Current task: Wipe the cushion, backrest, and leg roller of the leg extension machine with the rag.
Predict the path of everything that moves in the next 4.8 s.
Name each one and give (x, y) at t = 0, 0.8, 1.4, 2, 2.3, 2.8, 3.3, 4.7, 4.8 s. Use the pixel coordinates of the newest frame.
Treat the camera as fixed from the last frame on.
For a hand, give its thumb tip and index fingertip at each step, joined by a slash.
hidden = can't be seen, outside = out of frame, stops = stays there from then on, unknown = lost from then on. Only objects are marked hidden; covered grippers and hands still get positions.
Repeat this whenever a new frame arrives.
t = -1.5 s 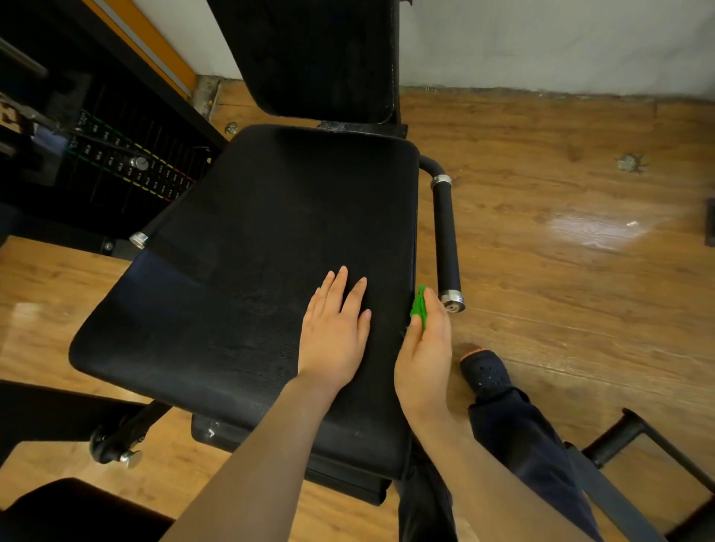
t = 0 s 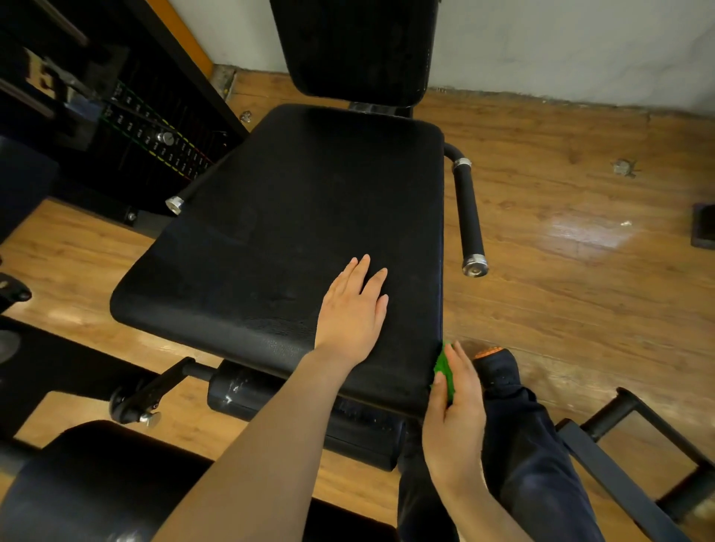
green rag: (444, 373) (364, 276) (369, 265) (307, 184) (265, 159) (237, 133) (261, 110) (248, 126) (237, 136)
left hand: (382, 290)/(379, 261) (325, 283)/(317, 259) (400, 282)/(374, 257) (320, 203)/(310, 178) (275, 175)/(266, 149) (240, 141)/(232, 118) (259, 108)/(260, 95) (248, 135)/(253, 117) (238, 146)/(244, 127)
right hand: (438, 372)/(449, 339) (390, 254)/(389, 232) (431, 213)/(425, 198) (393, 163)/(389, 147) (328, 151)/(334, 132) (279, 122)/(288, 99) (279, 125)/(285, 107) stops

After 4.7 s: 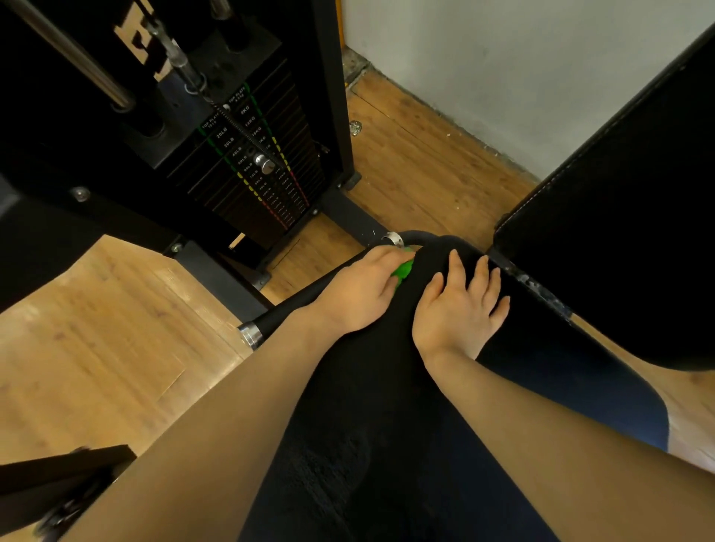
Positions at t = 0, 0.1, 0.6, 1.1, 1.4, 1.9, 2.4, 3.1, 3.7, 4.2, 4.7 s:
green rag: (403, 268) (384, 281) (349, 304) (298, 349) (246, 391) (237, 398) (170, 443) (98, 500) outside outside hidden
left hand: (395, 275)/(412, 246) (377, 290)/(395, 260) (347, 308)/(360, 278) (292, 352)/(311, 318) (235, 401)/(259, 362) (232, 403)/(254, 363) (157, 452)/(188, 411) (83, 523)/(110, 469) outside outside unknown
right hand: (442, 278)/(458, 252) (442, 278)/(458, 253) (421, 300)/(439, 266) (349, 346)/(365, 306) (348, 347)/(366, 308) (350, 345)/(366, 308) (309, 369)/(311, 329) (253, 443)/(251, 395) (251, 448)/(250, 398) (376, 523)/(371, 424) unknown

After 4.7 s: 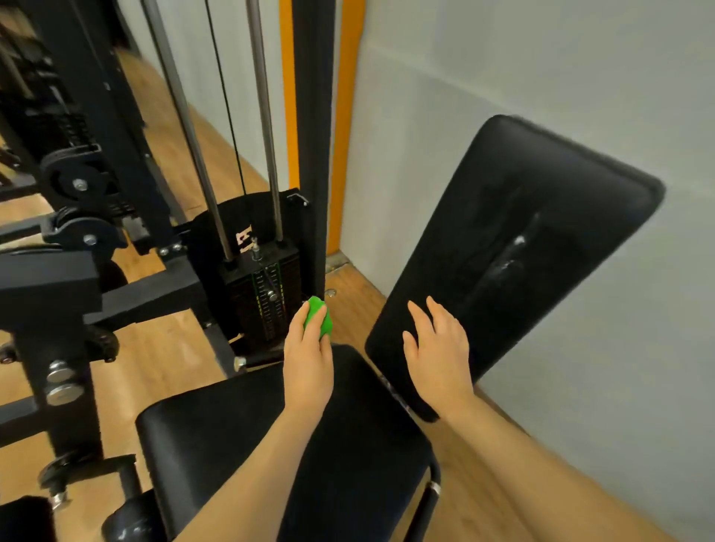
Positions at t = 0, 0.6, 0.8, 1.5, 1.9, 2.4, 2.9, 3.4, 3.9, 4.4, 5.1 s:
green rag: (318, 315) (473, 213) (491, 169) (530, 115) (487, 163) (504, 150) (473, 203) (520, 158) (495, 195) (515, 185) (550, 166)
left hand: (325, 334)/(321, 303) (479, 232)/(477, 193) (491, 188)/(493, 147) (536, 123)/(535, 121) (495, 189)/(496, 156) (516, 168)/(519, 137) (485, 222)/(484, 189) (529, 175)/(527, 148) (503, 211)/(500, 180) (523, 205)/(525, 177) (564, 181)/(557, 153)
right hand: (408, 329)/(414, 299) (554, 256)/(568, 219) (568, 210)/(584, 172) (573, 168)/(588, 150) (578, 162)/(589, 146) (579, 161)/(589, 147) (581, 160)/(589, 146) (579, 161)/(589, 147) (579, 161)/(588, 147) (581, 162)/(588, 150) (591, 154)/(573, 141)

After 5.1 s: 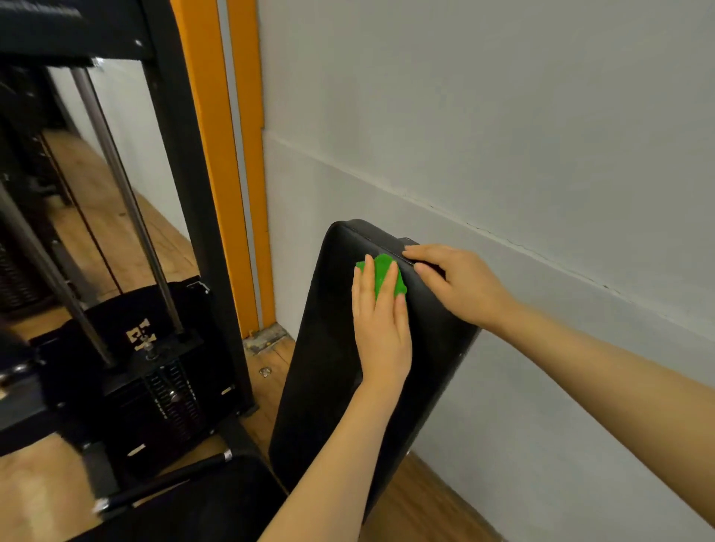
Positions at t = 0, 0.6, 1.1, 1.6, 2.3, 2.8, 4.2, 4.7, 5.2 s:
green rag: (382, 276) (376, 328) (400, 303) (413, 311) (395, 358) (309, 325) (352, 385) (302, 363) (328, 383)
left hand: (396, 291)/(389, 261) (384, 335)/(368, 307) (414, 313)/(402, 286) (426, 318)/(410, 291) (410, 367)/(392, 341) (313, 326)/(304, 310) (368, 389)/(350, 369) (315, 367)/(301, 352) (340, 389)/(324, 371)
right hand: (418, 263)/(403, 249) (419, 261)/(400, 250) (424, 263)/(400, 253) (425, 265)/(400, 257) (424, 263)/(399, 255) (374, 313)/(361, 291) (377, 313)/(359, 289) (367, 362)/(352, 330) (356, 373)/(335, 338)

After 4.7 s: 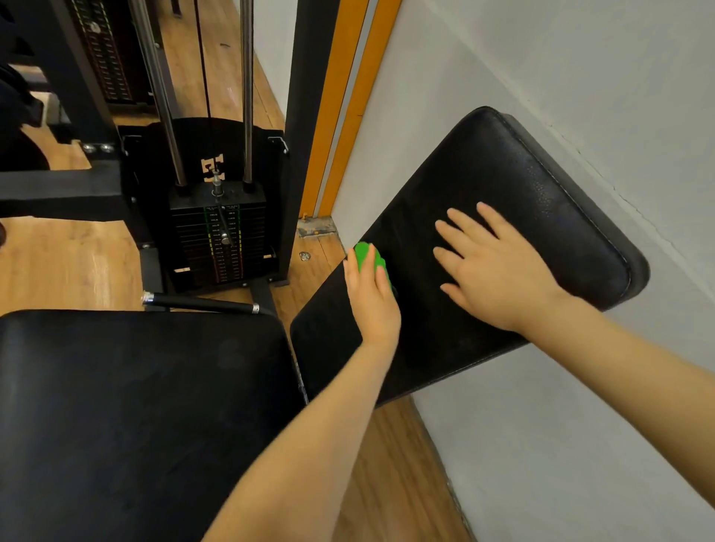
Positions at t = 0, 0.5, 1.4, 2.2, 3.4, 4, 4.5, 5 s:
green rag: (366, 257) (383, 288) (364, 288) (340, 275) (339, 336) (312, 294) (332, 371) (303, 301)
left hand: (379, 267)/(369, 245) (394, 299)/(383, 276) (372, 298)/(360, 278) (348, 284)/(341, 268) (349, 341)/(339, 324) (320, 300)/(313, 287) (343, 376)/(336, 361) (308, 305)/(303, 294)
right hand: (443, 286)/(440, 246) (424, 291)/(416, 246) (405, 293)/(394, 254) (388, 303)/(377, 269) (366, 319)/(354, 291) (360, 324)/(350, 295) (357, 328)/(345, 300) (343, 350)/(331, 323)

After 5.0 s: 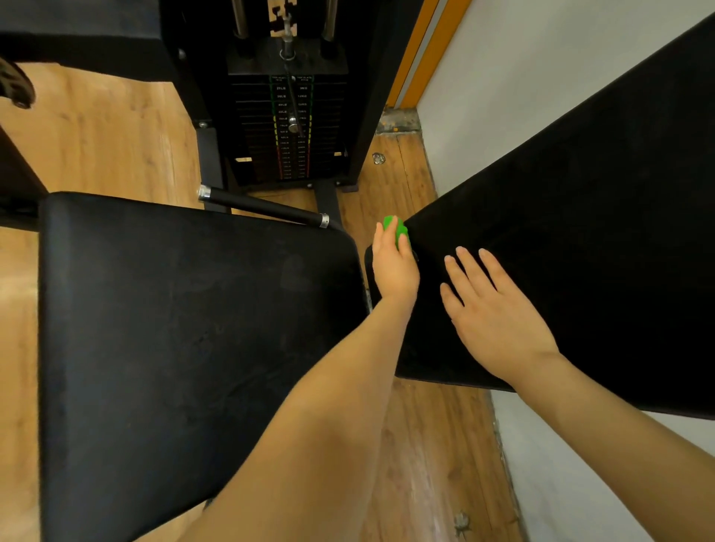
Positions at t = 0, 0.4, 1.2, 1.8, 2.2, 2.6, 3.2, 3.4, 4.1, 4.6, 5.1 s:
green rag: (393, 227) (401, 303) (372, 264) (385, 323) (284, 305) outside outside outside outside outside outside
left hand: (401, 234)/(394, 216) (412, 315)/(402, 291) (379, 268)/(372, 256) (390, 328)/(380, 307) (291, 325)/(287, 296) outside outside outside outside outside outside
right hand: (452, 312)/(438, 270) (444, 308)/(434, 269) (434, 311)/(422, 274) (429, 312)/(423, 278) (377, 325)/(379, 287) (80, 402)/(84, 332) outside outside outside outside outside

